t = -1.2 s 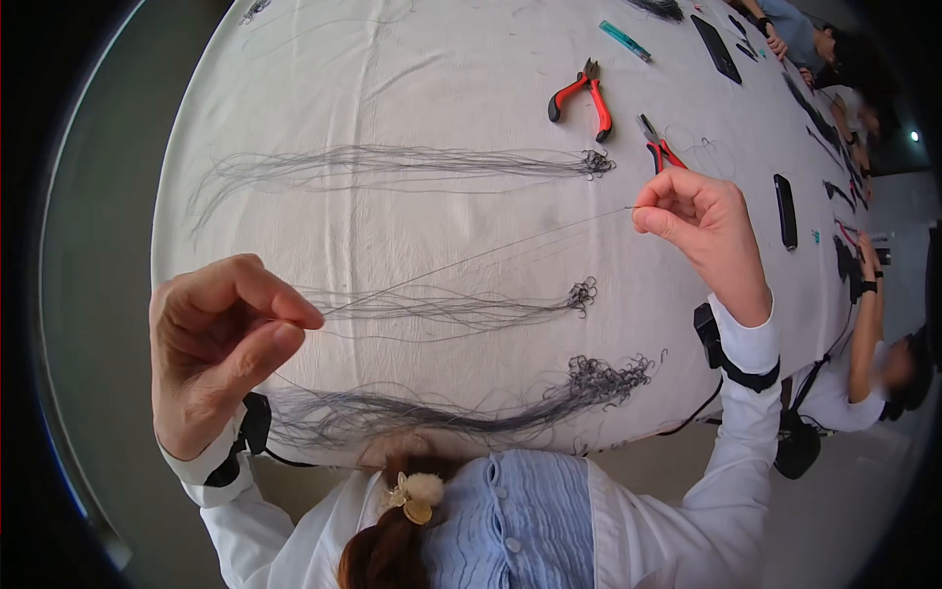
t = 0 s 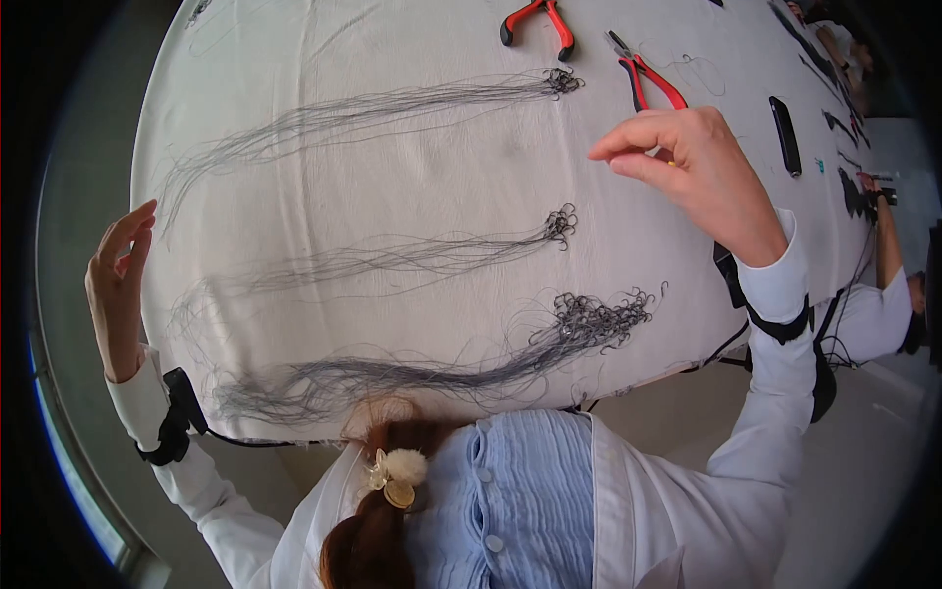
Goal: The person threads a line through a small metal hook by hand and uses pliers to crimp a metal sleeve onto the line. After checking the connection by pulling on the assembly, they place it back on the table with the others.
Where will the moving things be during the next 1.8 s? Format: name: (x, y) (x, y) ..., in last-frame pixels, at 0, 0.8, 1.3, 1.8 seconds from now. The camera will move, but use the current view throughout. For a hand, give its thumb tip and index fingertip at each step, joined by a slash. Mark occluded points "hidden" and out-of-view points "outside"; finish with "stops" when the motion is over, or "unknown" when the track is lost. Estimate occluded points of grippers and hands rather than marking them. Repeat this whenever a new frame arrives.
left hand: (144, 226)/(147, 206) (502, 406)/(547, 344) (498, 405)/(538, 375) (491, 408)/(528, 374)
right hand: (623, 149)/(612, 141) (627, 348)/(598, 349) (597, 302)/(591, 298) (594, 304)/(601, 307)

